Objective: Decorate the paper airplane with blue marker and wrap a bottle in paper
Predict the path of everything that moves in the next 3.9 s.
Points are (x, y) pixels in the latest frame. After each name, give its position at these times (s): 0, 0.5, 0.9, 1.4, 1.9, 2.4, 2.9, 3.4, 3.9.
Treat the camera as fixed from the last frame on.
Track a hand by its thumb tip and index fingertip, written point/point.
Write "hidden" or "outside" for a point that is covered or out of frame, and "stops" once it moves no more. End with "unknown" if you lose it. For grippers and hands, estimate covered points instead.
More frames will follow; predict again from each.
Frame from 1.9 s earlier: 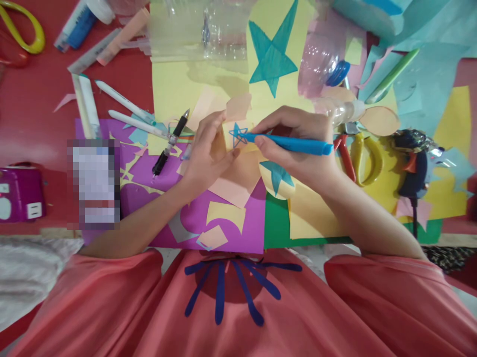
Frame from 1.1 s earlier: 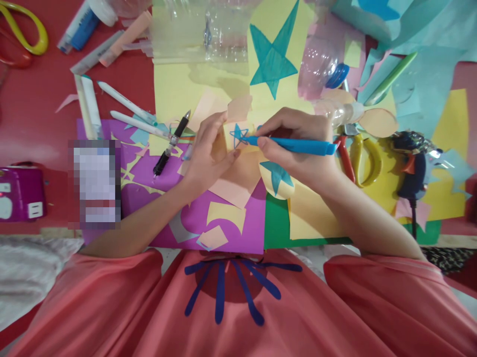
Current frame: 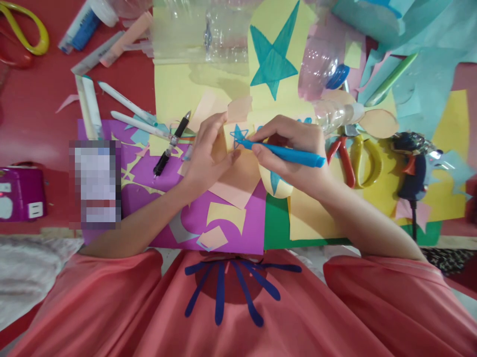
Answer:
right hand: (249, 147)/(251, 154) (248, 153)/(249, 159) (248, 151)/(251, 157) (249, 150)/(251, 158) (253, 147)/(253, 155) (253, 148)/(255, 155) (253, 147)/(255, 155) (251, 146)/(262, 154) (252, 144)/(258, 153)

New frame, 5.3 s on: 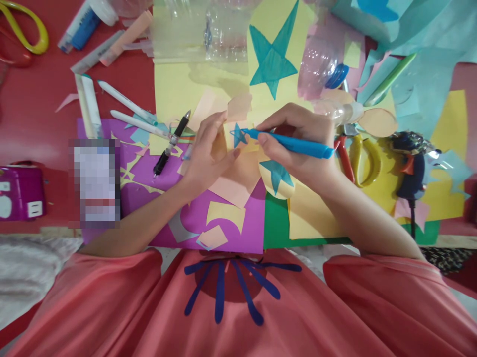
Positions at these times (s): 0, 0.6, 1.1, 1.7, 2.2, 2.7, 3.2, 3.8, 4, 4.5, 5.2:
blue marker: (289, 143) (293, 145) (294, 144) (295, 142) (276, 148) (277, 148) (277, 148) (277, 147) (280, 148) (356, 136) (327, 131)
bottle airplane with yellow paper wings: (276, 112) (275, 113) (275, 113) (274, 113) (279, 115) (278, 115) (278, 115) (279, 115) (279, 115) (285, 124) (271, 131)
left hand: (238, 157)/(233, 115) (237, 157)/(233, 116) (239, 158)/(233, 117) (238, 156)/(232, 117) (238, 154)/(231, 117) (236, 155)/(230, 116) (237, 154)/(230, 115) (237, 156)/(230, 116) (238, 156)/(231, 117) (237, 158)/(229, 116) (256, 219)/(284, 203)
right hand: (254, 136)/(257, 143) (255, 139)/(260, 148) (258, 135)/(262, 149) (257, 133)/(259, 144) (247, 146)/(242, 143) (247, 145)/(241, 145) (247, 146)/(244, 146) (248, 145)/(244, 146) (250, 144)/(246, 145) (323, 133)/(338, 105) (304, 144)/(302, 115)

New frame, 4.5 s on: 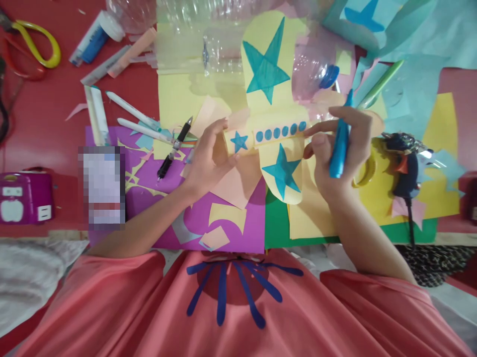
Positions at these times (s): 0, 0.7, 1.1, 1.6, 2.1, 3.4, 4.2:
blue marker: (341, 139) (317, 135) (341, 162) (316, 147) (357, 135) (302, 125) (331, 150)
bottle airplane with yellow paper wings: (280, 129) (268, 135) (263, 135) (262, 131) (277, 134) (232, 137) (237, 134)
left hand: (238, 160)/(230, 123) (256, 217)/(281, 200) (258, 213)/(278, 193) (259, 215)/(281, 191) (220, 177)/(243, 161) (245, 172)/(272, 150) (250, 175)/(275, 152)
right hand: (313, 137)/(324, 112) (297, 146)/(295, 121) (316, 177)/(312, 141) (277, 167)/(298, 132) (317, 145)/(337, 121) (276, 129)/(287, 105) (300, 147)/(296, 142)

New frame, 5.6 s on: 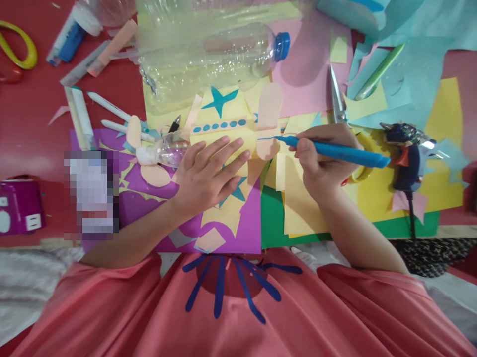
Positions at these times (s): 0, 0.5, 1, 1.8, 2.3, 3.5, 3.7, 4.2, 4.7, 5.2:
blue marker: (334, 151) (331, 150) (331, 149) (314, 162) (299, 171) (312, 157) (308, 159) (313, 149) (320, 152) (325, 157)
right hand: (300, 140)/(293, 147) (298, 141)/(288, 140) (296, 141)/(291, 143) (282, 153)/(279, 154) (267, 164)/(264, 164) (279, 152)/(274, 148) (274, 155)/(273, 154) (287, 146)/(282, 136) (289, 145)/(285, 145) (288, 144)/(288, 157)

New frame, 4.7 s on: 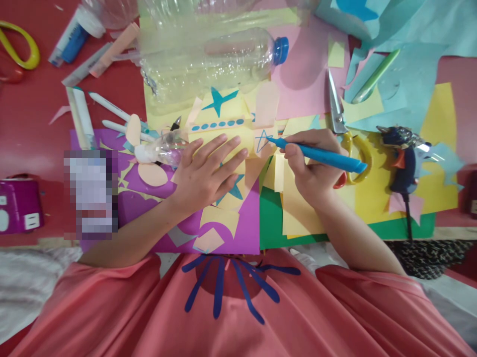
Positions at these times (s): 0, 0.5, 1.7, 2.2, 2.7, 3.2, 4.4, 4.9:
blue marker: (317, 154) (321, 159) (311, 161) (320, 159) (332, 158) (312, 149) (313, 149) (319, 149)
right hand: (286, 147)/(283, 146) (286, 146)/(286, 159) (278, 153)/(272, 156) (285, 148)/(285, 162) (294, 148)/(289, 150) (283, 145)/(279, 139) (286, 145)/(278, 143) (289, 144)/(282, 141)

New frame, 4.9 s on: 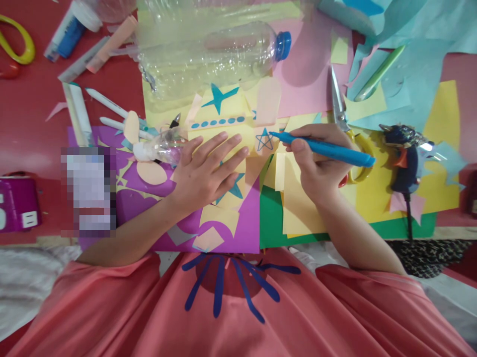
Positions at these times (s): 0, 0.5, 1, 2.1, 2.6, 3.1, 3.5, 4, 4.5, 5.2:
blue marker: (323, 148) (324, 149) (325, 148) (325, 148) (329, 147) (312, 152) (315, 154) (314, 155) (315, 155) (318, 154)
right hand: (292, 142)/(284, 139) (292, 141)/(284, 142) (294, 140)/(285, 142) (294, 139)/(284, 141) (296, 138)/(289, 142) (282, 146)/(275, 146) (283, 147)/(274, 149) stops

